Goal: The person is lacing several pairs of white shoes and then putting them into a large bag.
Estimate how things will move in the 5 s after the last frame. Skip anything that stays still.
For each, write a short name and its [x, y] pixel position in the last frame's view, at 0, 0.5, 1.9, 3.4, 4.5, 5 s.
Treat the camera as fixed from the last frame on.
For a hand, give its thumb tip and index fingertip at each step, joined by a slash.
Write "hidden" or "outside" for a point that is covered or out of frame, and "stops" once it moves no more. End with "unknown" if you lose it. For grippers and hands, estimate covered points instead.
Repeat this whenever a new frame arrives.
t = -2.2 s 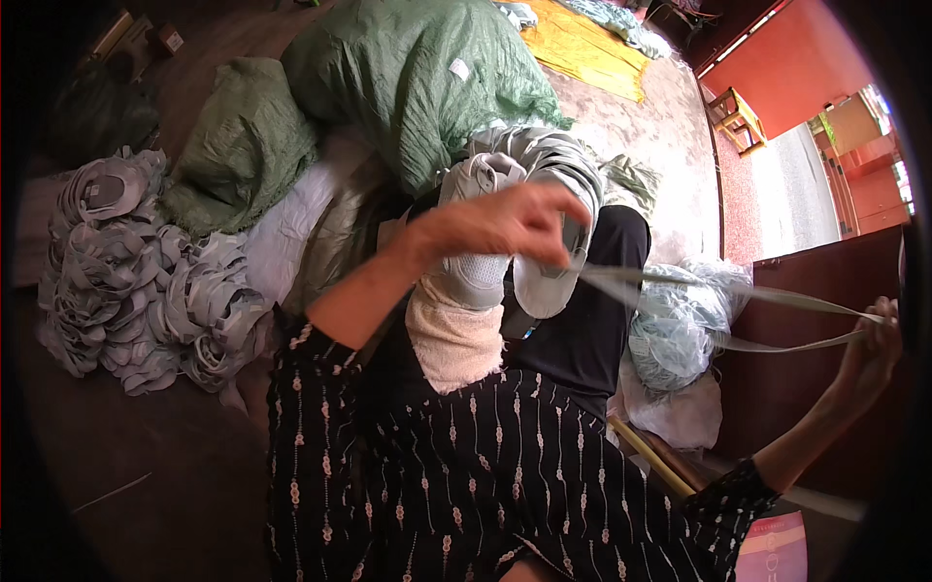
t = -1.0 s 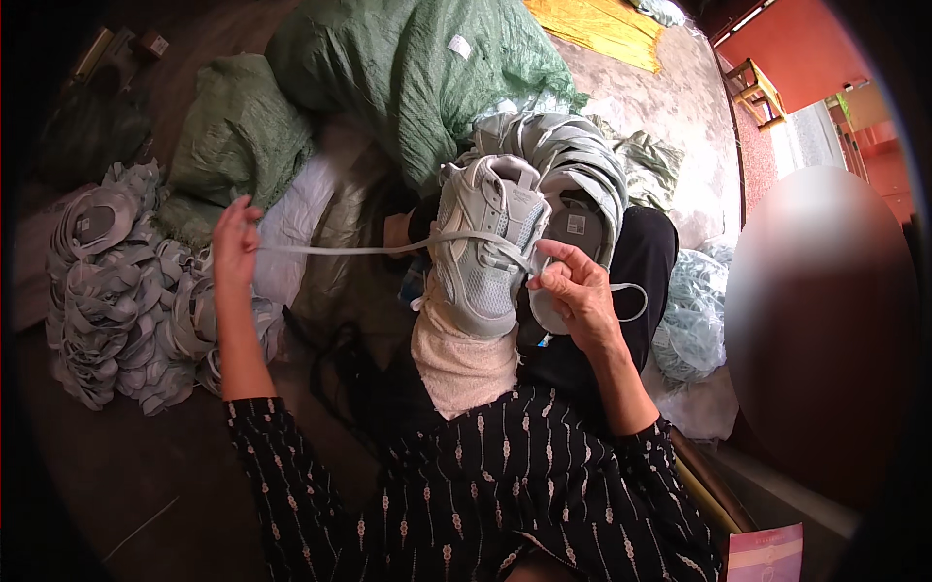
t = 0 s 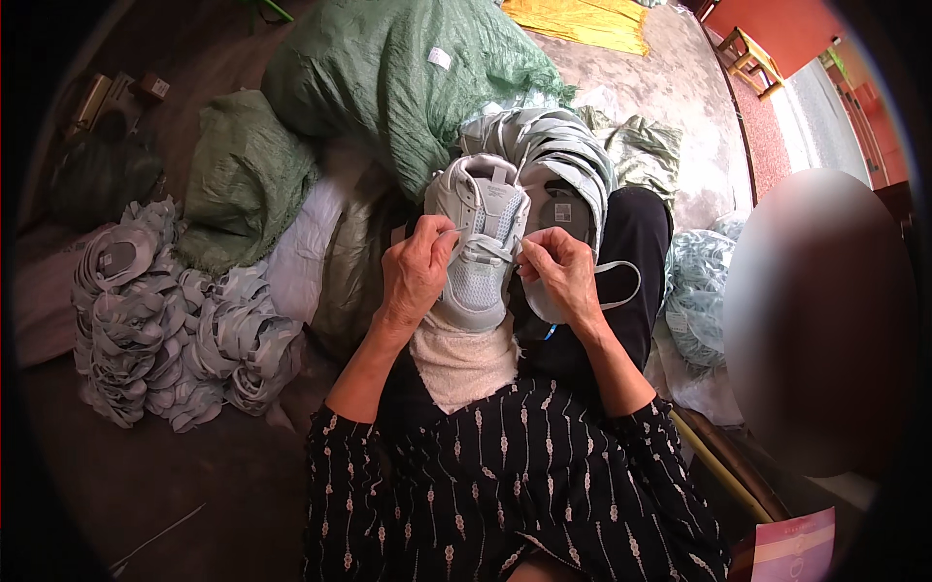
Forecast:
flat pale grey shoelace: [485, 249] [485, 246] [485, 247] [540, 234] [488, 215] [526, 224]
left hand: [454, 234]/[444, 231] [453, 243]/[448, 235] [464, 229]/[458, 227] [474, 253]/[468, 235] [492, 197]/[494, 185] [463, 227]/[475, 220]
right hand: [526, 243]/[525, 250] [531, 244]/[531, 248] [533, 247]/[519, 222] [833, 189]/[827, 181] [500, 206]/[484, 210] [836, 212]/[834, 207]

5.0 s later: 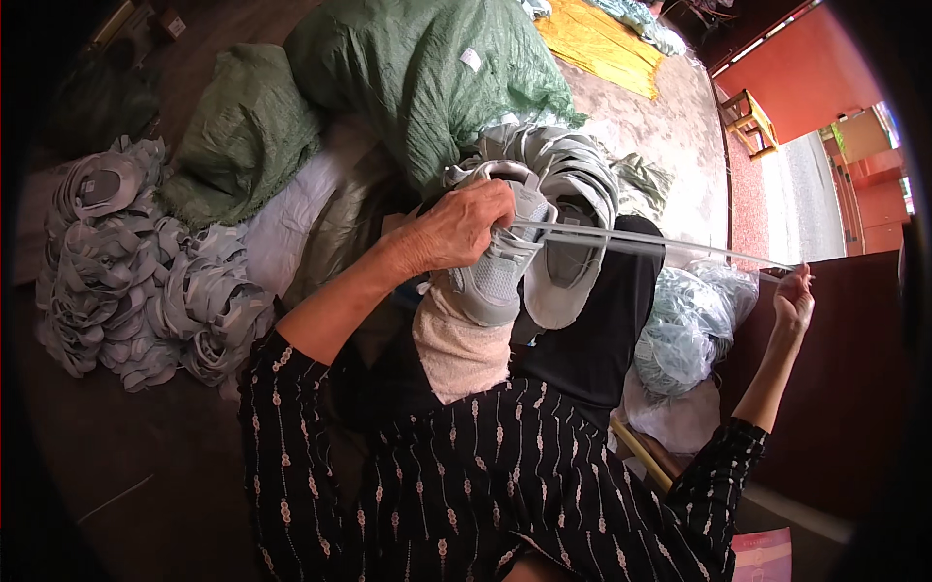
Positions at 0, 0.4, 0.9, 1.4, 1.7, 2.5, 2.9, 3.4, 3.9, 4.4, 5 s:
flat pale grey shoelace: [532, 233] [533, 227] [528, 227] [532, 226] [533, 229] [530, 231] [553, 234] [504, 237] stops
left hand: [483, 222]/[498, 218] [488, 226]/[494, 216] [468, 227]/[478, 221] [482, 217]/[491, 212] [498, 253]/[497, 230] [514, 248]/[512, 224] [526, 233]/[523, 214] [370, 72]/[378, 59] [516, 195]/[518, 170] [528, 202]/[516, 178] [538, 199]/[522, 203]
right hand: [809, 267]/[807, 262] [800, 239]/[798, 220] [799, 249]/[795, 236] [811, 238]/[807, 223] [771, 226]/[763, 209] [608, 229]/[588, 229] [861, 326]/[864, 296] [634, 303]/[632, 291] [535, 250]/[533, 245] [524, 237]/[521, 244] [515, 240]/[531, 232]

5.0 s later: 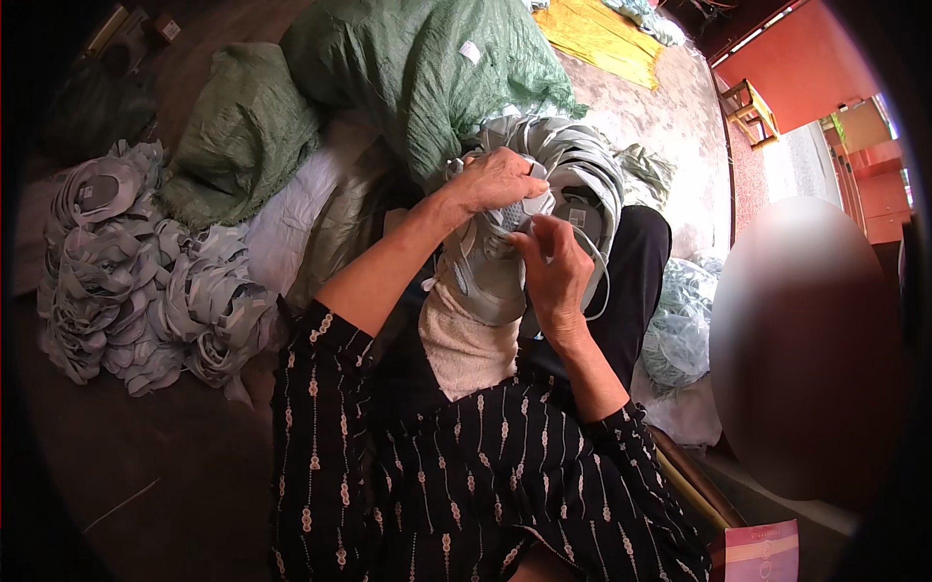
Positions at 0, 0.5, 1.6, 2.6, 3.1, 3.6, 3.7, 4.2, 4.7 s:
flat pale grey shoelace: [508, 233] [524, 231] [516, 235] [475, 219] [502, 220] [506, 225] stops
left hand: [542, 190]/[526, 194] [535, 207]/[535, 173] [527, 174]/[523, 206] [143, 154]/[149, 142] [482, 181]/[481, 179] [492, 207]/[499, 197] [487, 209]/[495, 202] [496, 209]/[498, 206] [506, 216]/[512, 181]
right hand: [520, 232]/[535, 224] [623, 142]/[609, 162] [542, 208]/[543, 186] [530, 199]/[540, 188] [530, 175]/[522, 166] [538, 180]/[529, 172] [536, 180]/[528, 172] [533, 183]/[526, 179] [542, 196]/[539, 186]

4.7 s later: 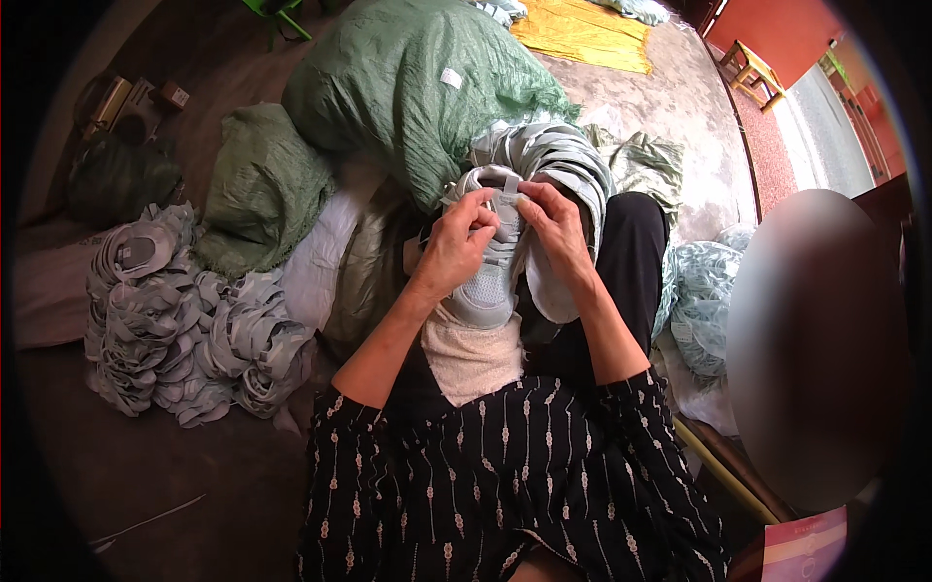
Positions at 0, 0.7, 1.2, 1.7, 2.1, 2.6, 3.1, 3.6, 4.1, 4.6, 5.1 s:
left hand: [492, 229]/[492, 194] [445, 225]/[441, 196] [455, 216]/[457, 199] [474, 226]/[478, 211] [471, 242]/[471, 227] [466, 218]/[469, 216] [369, 203]/[369, 206] [254, 205]/[258, 195] [333, 217]/[329, 203] [454, 225]/[449, 221] [457, 226]/[450, 224]
right hand: [523, 203]/[521, 194] [749, 305]/[743, 306] [571, 322]/[564, 307] [537, 270]/[536, 240] [533, 250]/[528, 233] [629, 240]/[629, 248] [792, 299]/[787, 285] [666, 333]/[661, 323] [540, 234]/[543, 237] [543, 234]/[548, 236] [531, 227]/[540, 228]

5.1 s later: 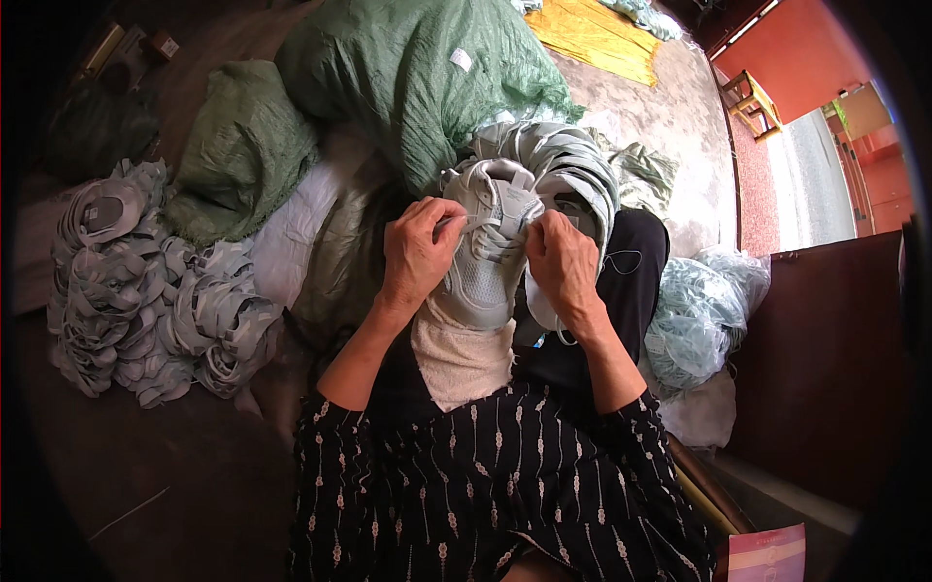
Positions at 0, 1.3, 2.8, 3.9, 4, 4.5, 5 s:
flat pale grey shoelace: [494, 234] [495, 240] [543, 222] [533, 222] [528, 220] [518, 223] [490, 230]
left hand: [462, 219]/[456, 216] [471, 216]/[478, 207] [524, 234]/[527, 227] [506, 244]/[506, 237] [522, 243]/[520, 233] [484, 218]/[507, 200] [478, 204]/[472, 199]
right hand: [537, 229]/[546, 232] [541, 242]/[544, 225] [650, 161]/[640, 152] [573, 229]/[570, 233] [578, 221]/[571, 229] [662, 215]/[654, 214] [558, 252]/[549, 252]

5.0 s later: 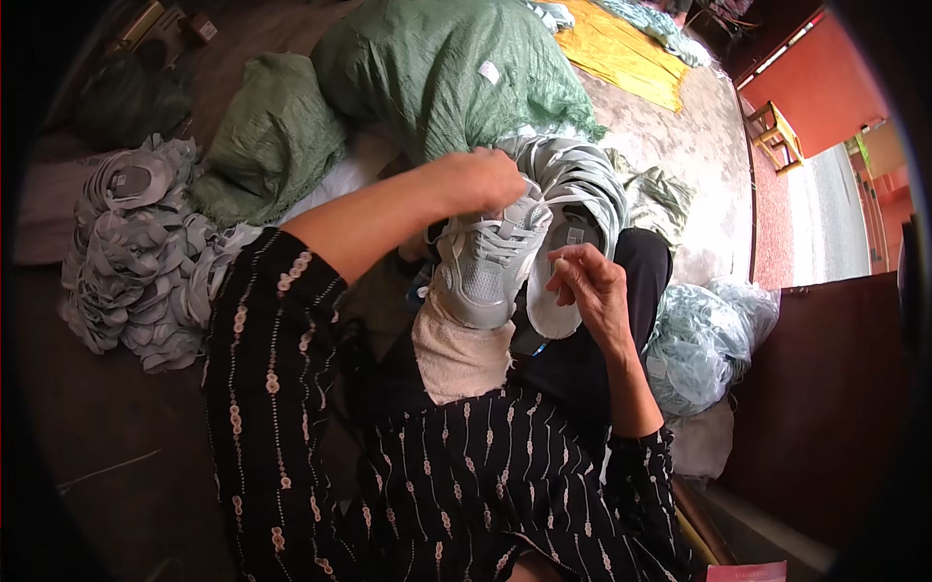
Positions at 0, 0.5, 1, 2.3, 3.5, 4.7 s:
left hand: [491, 211]/[486, 206] [544, 199]/[530, 214] [544, 202]/[537, 210] [443, 146]/[456, 151] [419, 182]/[426, 180] [498, 211]/[499, 204]
right hand: [562, 261]/[553, 261] [528, 228]/[518, 230] [524, 217]/[512, 217] [815, 326]/[804, 318] [552, 239]/[555, 248] [558, 235]/[557, 212]

